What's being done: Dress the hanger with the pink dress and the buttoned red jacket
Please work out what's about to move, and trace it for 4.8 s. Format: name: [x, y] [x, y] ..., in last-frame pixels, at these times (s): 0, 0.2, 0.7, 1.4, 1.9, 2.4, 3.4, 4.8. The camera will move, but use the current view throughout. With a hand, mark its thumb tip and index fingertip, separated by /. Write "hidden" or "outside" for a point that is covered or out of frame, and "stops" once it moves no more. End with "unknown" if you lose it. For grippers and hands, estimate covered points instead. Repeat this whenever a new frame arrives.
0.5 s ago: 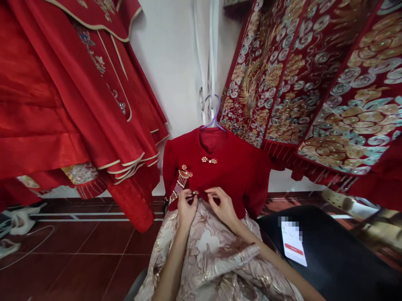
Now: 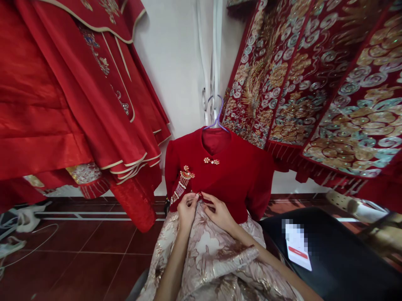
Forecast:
red buttoned jacket: [219, 172] [219, 172] [219, 171] [219, 172] [222, 173] [222, 174] [221, 148] [178, 185]
left hand: [198, 196]/[196, 195] [197, 196]/[194, 195] [198, 199]/[199, 201] [191, 174]/[192, 170] [216, 165]/[214, 160] [217, 162]/[215, 161] [187, 163]/[184, 166] unknown
right hand: [205, 206]/[201, 193] [205, 207]/[200, 194] [205, 207]/[203, 193] [212, 207]/[209, 201] [212, 210]/[210, 207] [213, 209]/[212, 205] [229, 190]/[246, 174] unknown

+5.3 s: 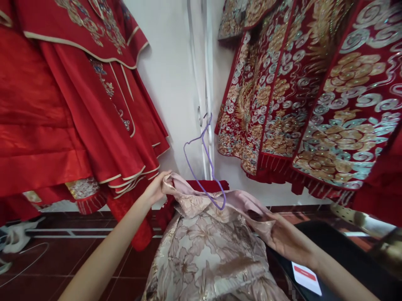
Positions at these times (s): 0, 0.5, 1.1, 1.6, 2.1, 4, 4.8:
red buttoned jacket: [204, 186] [204, 186] [204, 186] [204, 186] [204, 186] [170, 209] [170, 199]
pink floral dress: [210, 249] [213, 249] [210, 248] [214, 252] [215, 253] [208, 234] [208, 234]
purple clothes hanger: [205, 163] [207, 157] [211, 157] [212, 157] [213, 157] [214, 150] [214, 150]
left hand: [171, 172]/[169, 180] [194, 164]/[199, 172] [204, 175]/[209, 183] [206, 176]/[211, 186] [211, 176]/[214, 186] [176, 198]/[181, 191] [177, 176]/[176, 176]
right hand: [266, 215]/[264, 216] [281, 207]/[275, 201] [267, 157]/[251, 151] [249, 167]/[245, 159] [252, 152]/[252, 144] unknown

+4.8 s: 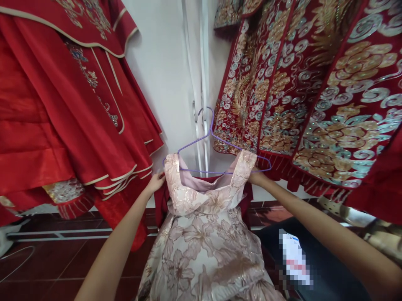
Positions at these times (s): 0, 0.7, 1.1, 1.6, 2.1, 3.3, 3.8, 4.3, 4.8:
red buttoned jacket: [163, 201] [218, 159] [214, 162] [214, 163] [211, 172] [212, 168] [214, 172] [214, 183] [212, 185]
left hand: [172, 176]/[170, 176] [157, 148]/[157, 143] [186, 171]/[186, 168] [197, 176]/[193, 169] [204, 179]/[202, 175] [209, 179]/[210, 178] [204, 185]/[208, 182] [195, 182]/[196, 179] [187, 188]/[178, 184]
right hand: [239, 177]/[239, 174] [277, 171]/[282, 170] [222, 174]/[228, 182] [222, 184]/[231, 170] [214, 178]/[210, 173] [213, 178]/[209, 164] [242, 190]/[238, 184] [206, 215]/[198, 204] [197, 217]/[195, 211]

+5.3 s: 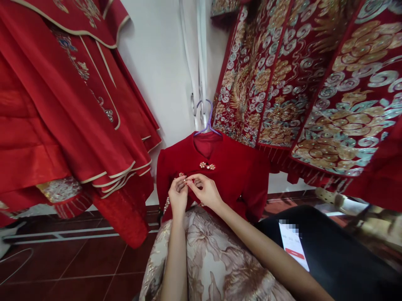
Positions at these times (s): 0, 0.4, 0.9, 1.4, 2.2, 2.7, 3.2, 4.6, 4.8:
left hand: [188, 183]/[185, 178] [188, 181]/[185, 176] [186, 180]/[185, 177] [184, 180]/[184, 178] [192, 199]/[185, 196] [190, 200]/[188, 196] [188, 200]/[186, 195] [184, 201]/[183, 197] [188, 203]/[186, 199]
right hand: [189, 182]/[188, 180] [192, 180]/[189, 176] [191, 179]/[188, 176] [189, 178]/[185, 175] [207, 214]/[203, 202] [201, 212]/[198, 206] [188, 197]/[187, 196] [209, 209]/[206, 207] [214, 204]/[211, 203]

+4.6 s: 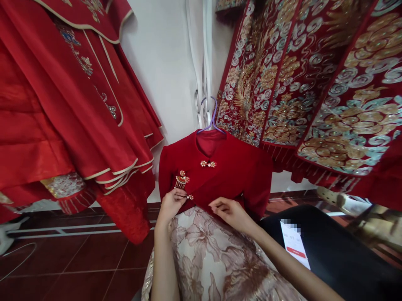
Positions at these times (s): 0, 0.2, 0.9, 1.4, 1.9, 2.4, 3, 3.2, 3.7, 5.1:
red buttoned jacket: [215, 176] [216, 176] [215, 175] [215, 175] [215, 175] [218, 176] [221, 176] [218, 176] [217, 151] [209, 175]
pink floral dress: [207, 257] [207, 257] [207, 257] [207, 257] [207, 257] [207, 257] [207, 257] [207, 257] [207, 257] [217, 239]
purple clothes hanger: [211, 126] [211, 126] [211, 126] [211, 126] [211, 126] [211, 126] [211, 126] [211, 126] [211, 126] [209, 143]
left hand: [186, 198]/[185, 194] [190, 200]/[188, 196] [192, 197]/[189, 197] [184, 179]/[187, 177] [186, 179]/[187, 178] [209, 168]/[209, 162] [210, 161]/[208, 165] [210, 159]/[209, 159] [186, 161]/[184, 166] [163, 173]/[157, 176]
right hand: [211, 206]/[208, 204] [217, 201]/[213, 200] [206, 220]/[199, 212] [208, 217]/[206, 221] [208, 217]/[206, 220] [211, 218]/[208, 220] [224, 206]/[219, 206] [219, 175]/[218, 169] [218, 182]/[238, 164] [260, 168]/[258, 166]

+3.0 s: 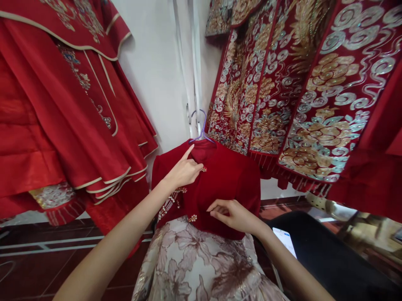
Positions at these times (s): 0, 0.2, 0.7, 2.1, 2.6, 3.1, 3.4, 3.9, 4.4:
red buttoned jacket: [210, 184] [208, 185] [208, 160] [200, 184] stops
pink floral dress: [201, 262] [201, 262] [201, 262] [201, 245] [203, 248] [202, 243] [199, 241] stops
purple clothes hanger: [202, 137] [202, 137] [202, 137] [200, 153] [201, 156] [199, 155] [200, 154] [206, 153] [207, 150]
left hand: [200, 170]/[199, 173] [201, 168]/[200, 167] [178, 170]/[177, 174] [156, 182]/[150, 184] [167, 177]/[176, 178] [174, 164]/[178, 168] [175, 165]/[180, 171] [188, 173]/[192, 181] [170, 178]/[171, 173]
right hand: [213, 214]/[210, 215] [208, 183]/[208, 177] [208, 190]/[228, 172] [249, 176]/[247, 174] [272, 196]/[264, 189] [274, 189]/[269, 172] [272, 172]/[266, 153] [242, 156]/[239, 146] [244, 155]/[246, 156]

